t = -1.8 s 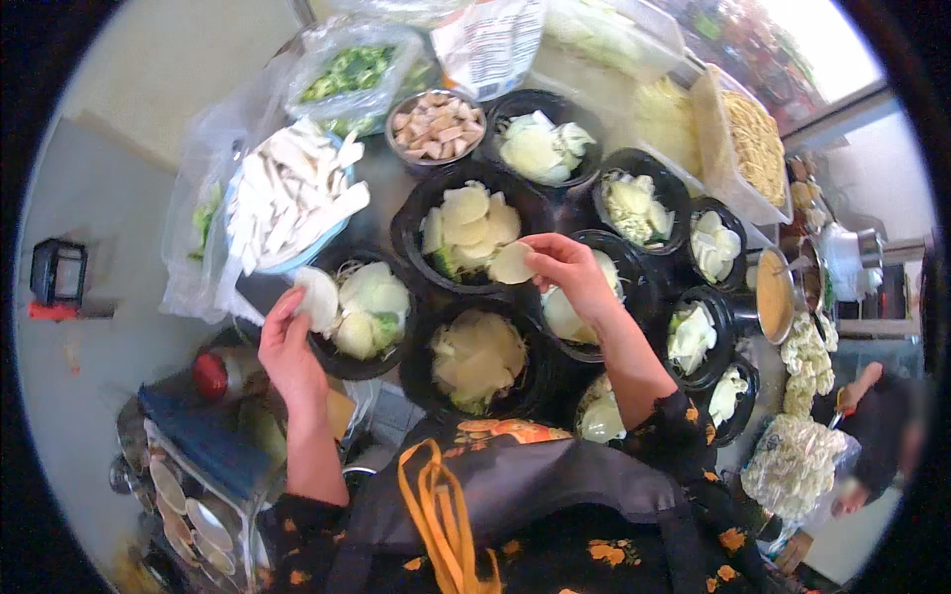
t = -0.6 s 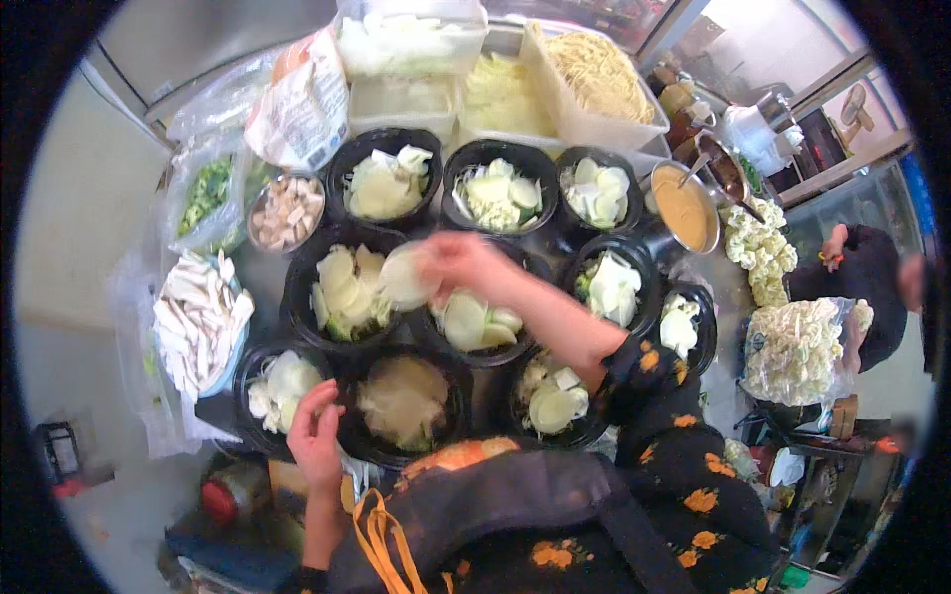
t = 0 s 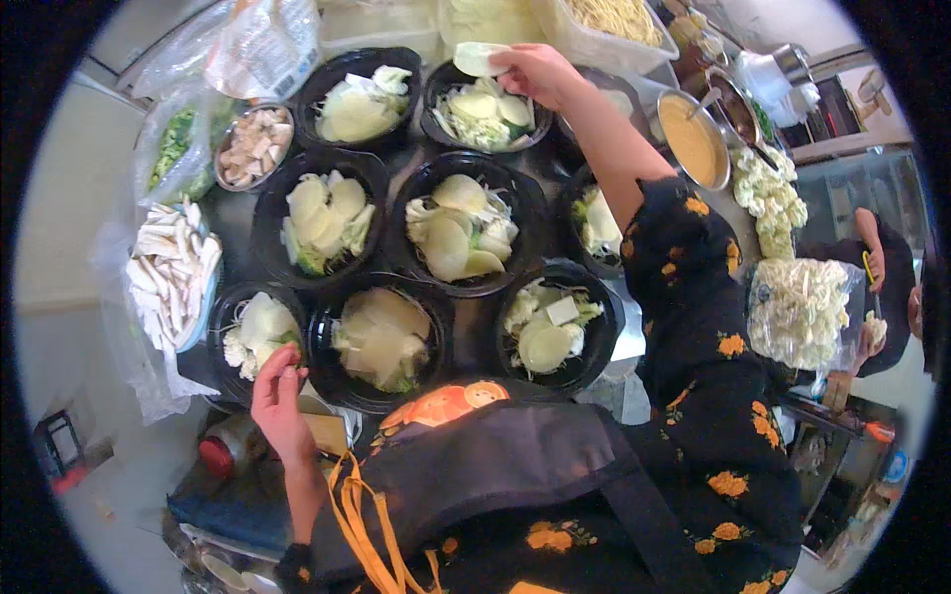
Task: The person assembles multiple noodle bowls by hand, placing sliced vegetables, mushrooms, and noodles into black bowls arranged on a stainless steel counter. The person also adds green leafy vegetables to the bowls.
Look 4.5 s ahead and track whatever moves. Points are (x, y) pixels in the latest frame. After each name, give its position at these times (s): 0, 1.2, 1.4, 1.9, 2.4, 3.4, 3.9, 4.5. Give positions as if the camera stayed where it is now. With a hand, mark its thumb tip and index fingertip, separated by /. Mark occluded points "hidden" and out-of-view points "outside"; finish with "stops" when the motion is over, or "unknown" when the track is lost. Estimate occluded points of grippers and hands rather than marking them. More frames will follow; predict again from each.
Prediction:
orange and white plastic bag of meatballs: (263, 45) (283, 38) (280, 43) (315, 30) (323, 32) (265, 34) stops
handful of meatballs: hidden hidden hidden hidden hidden (353, 8) (399, 101) (272, 327)
left hand: (287, 369)/(287, 352) (287, 404)/(281, 392) (287, 397)/(283, 385) (268, 418)/(268, 407) (252, 395)/(254, 397) (246, 391)/(243, 393) (234, 387)/(233, 384) (229, 378)/(230, 379)
right hand: (491, 58)/(490, 62) (298, 28)/(299, 29) (322, 61)/(325, 65) (299, 35)/(300, 19) outside (335, 10)/outside (385, 90)/(377, 83) (250, 338)/(234, 320)

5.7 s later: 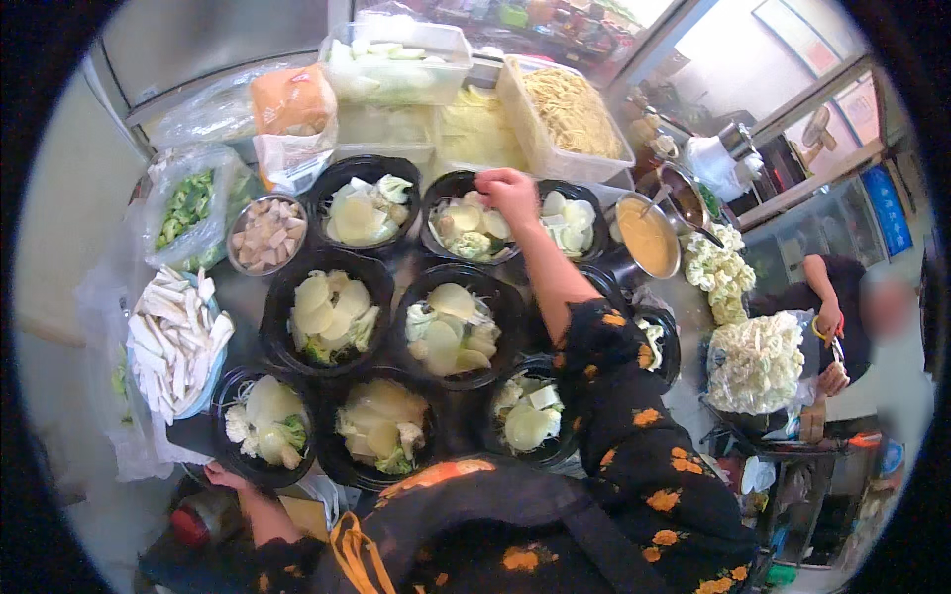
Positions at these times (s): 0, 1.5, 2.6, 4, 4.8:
orange and white plastic bag of meatballs: (293, 123) (305, 152) (298, 125) stops
handful of meatballs: hidden hidden (636, 308) (653, 340) hidden
left hand: (209, 451)/(207, 445) (228, 474)/(218, 477) (199, 434)/(191, 439) (210, 442)/(206, 438) (229, 458)/(223, 456)
right hand: (489, 183)/(479, 176) (307, 157)/(304, 143) (642, 283)/(638, 280) (658, 317)/(653, 307) (286, 109)/(297, 84)

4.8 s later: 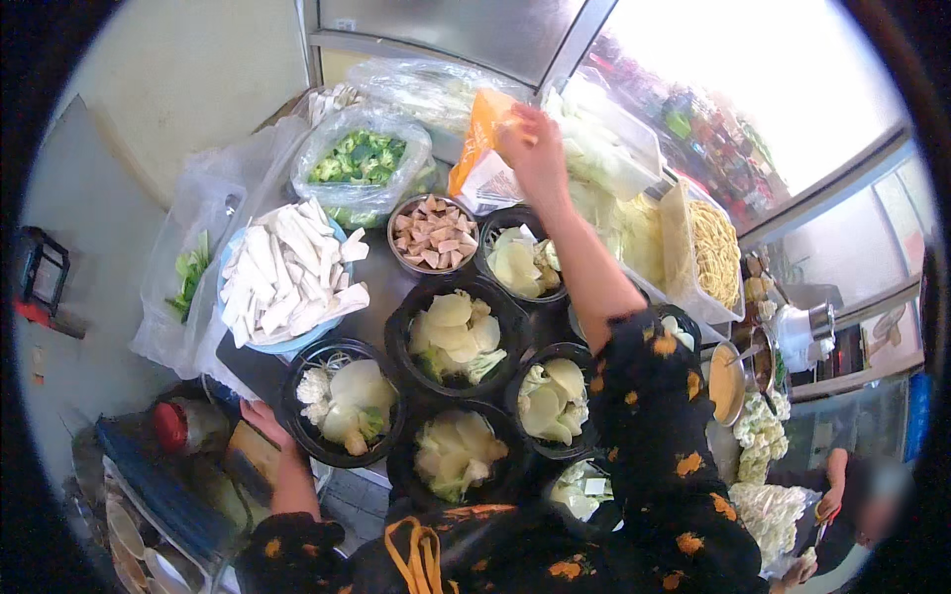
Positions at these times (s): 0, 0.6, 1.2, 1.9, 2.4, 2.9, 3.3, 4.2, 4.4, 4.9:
handful of fish tofu cubes: hidden hidden hidden (452, 214) (367, 407) (336, 430) (336, 428) (409, 396) (433, 367) (431, 337)
handful of fish tofu cubes: hidden hidden hidden hidden hidden (406, 380) (452, 413) (504, 430) (524, 428) (525, 426)
left hand: (251, 402)/(244, 396) (250, 402)/(239, 396) (245, 400)/(235, 397) (225, 444)/(220, 423) (333, 390)/(361, 373) (314, 420)/(337, 392) (321, 417)/(328, 387) (392, 390)/(417, 357) (433, 365)/(438, 332) (440, 310)/(444, 304)
right hand: (502, 128)/(517, 109) (405, 249)/(410, 217) (399, 239)/(412, 222) (460, 182)/(455, 182) (342, 399)/(341, 383) (406, 347)/(397, 352) (455, 385)/(445, 393) (513, 403)/(498, 409) (536, 403)/(521, 407) (542, 400)/(525, 405)

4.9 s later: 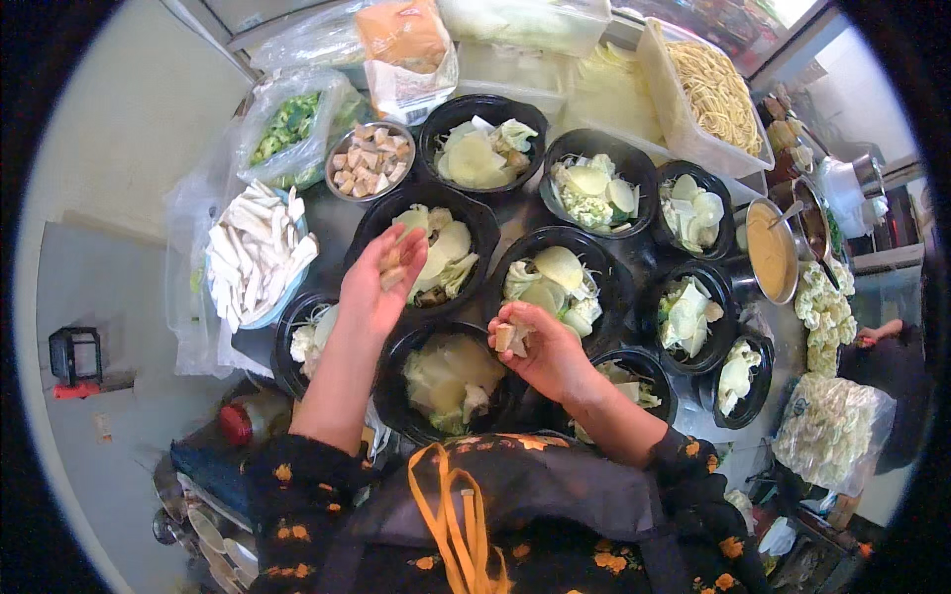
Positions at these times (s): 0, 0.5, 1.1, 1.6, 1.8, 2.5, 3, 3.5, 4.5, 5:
handful of fish tofu cubes: (510, 339) (534, 290) (542, 317) (587, 309) hidden hidden hidden hidden hidden hidden
handful of fish tofu cubes: hidden hidden hidden hidden hidden hidden hidden hidden (336, 144) (617, 405)
left hand: (389, 236)/(400, 228) (479, 250)/(520, 252) (431, 334)/(455, 323) (403, 356)/(419, 340) (415, 373)/(438, 356) outside (374, 167)/(348, 139) (385, 156)/(357, 138) (330, 122)/(339, 123) (631, 376)/(654, 389)
right hand: (523, 304)/(505, 313) (556, 263)/(531, 262) (553, 289)/(521, 288) (592, 288)/(582, 263) (582, 294)/(582, 261) (627, 392)/(615, 375) (645, 402)/(636, 391) (625, 407)/(618, 395) (621, 406)/(613, 393) (668, 377)/(636, 367)

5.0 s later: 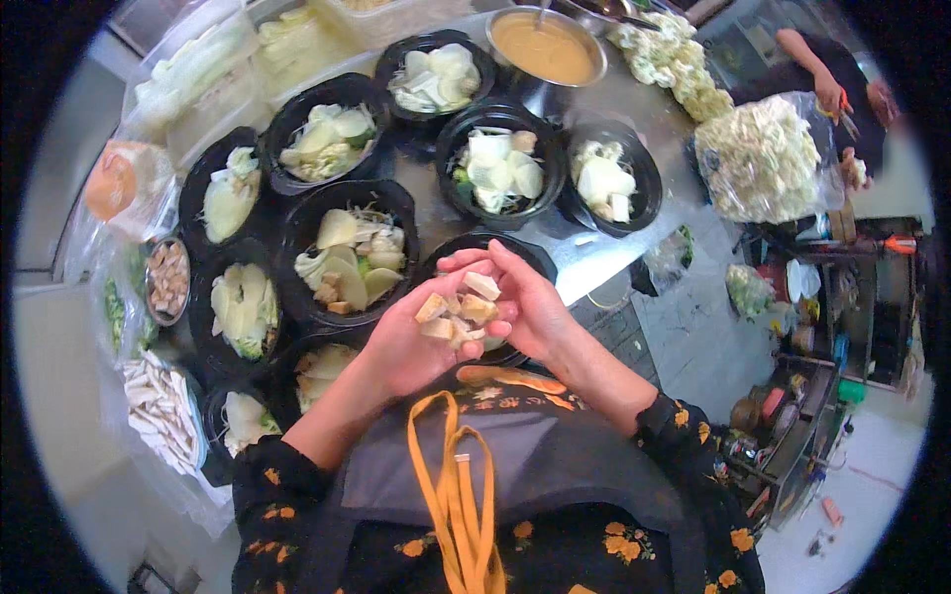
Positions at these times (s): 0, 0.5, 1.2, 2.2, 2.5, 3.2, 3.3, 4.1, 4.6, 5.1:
handful of fish tofu cubes: (459, 309) (432, 317) (427, 280) hidden hidden hidden hidden hidden hidden hidden
handful of fish tofu cubes: hidden hidden hidden hidden hidden hidden hidden (476, 273) (467, 300) (472, 283)
few fish tofu cubes: hidden hidden hidden hidden hidden hidden hidden hidden (525, 267) (545, 264)
left hand: (447, 273)/(491, 265) (425, 272)/(468, 258) (394, 264)/(426, 233) (173, 246)/(157, 242) (181, 251)/(167, 247) (183, 249)/(176, 250) (175, 255)/(171, 259) (456, 249)/(486, 250) (458, 278)/(483, 269) (452, 257)/(486, 245)
right hand: (498, 243)/(455, 260) (491, 285)/(475, 276) (462, 277)/(452, 252) (533, 249)/(526, 238) (502, 248)/(496, 237) (505, 260)/(498, 251) (501, 262)/(494, 252) (509, 228)/(474, 226) (552, 230)/(511, 225) (571, 231)/(536, 225)

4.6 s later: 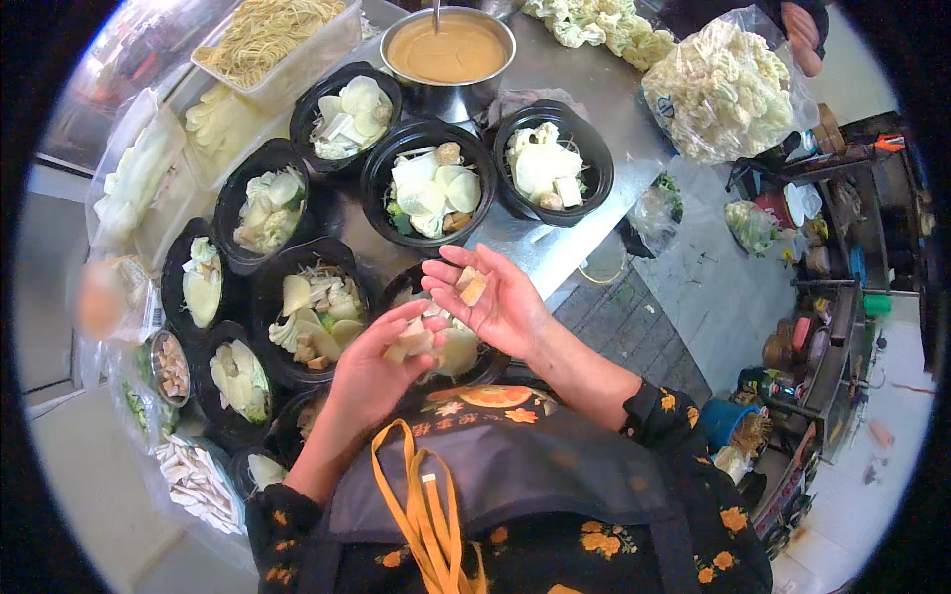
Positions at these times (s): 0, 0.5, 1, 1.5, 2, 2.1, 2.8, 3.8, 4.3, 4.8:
handful of fish tofu cubes: (413, 339) (409, 324) (389, 323) (367, 295) (325, 192) (320, 172) hidden hidden hidden hidden
few fish tofu cubes: (471, 285) (492, 276) (517, 251) (542, 189) stops
left hand: (396, 321)/(423, 303) (380, 306)/(416, 281) (372, 322)/(397, 283) (343, 290)/(374, 255) (315, 195)/(321, 168) (309, 173)/(319, 151) (308, 114)/(303, 100) (183, 365)/(175, 363) (249, 272)/(242, 255) (247, 168)/(250, 167)
right hand: (484, 244)/(442, 250) (505, 237)/(468, 242) (537, 234)/(503, 204) (568, 175)/(565, 146) (539, 227)/(532, 205) (544, 228)/(535, 209) (553, 232)/(544, 221) (513, 241)/(502, 235) (489, 251)/(477, 246) (505, 256)/(492, 250)

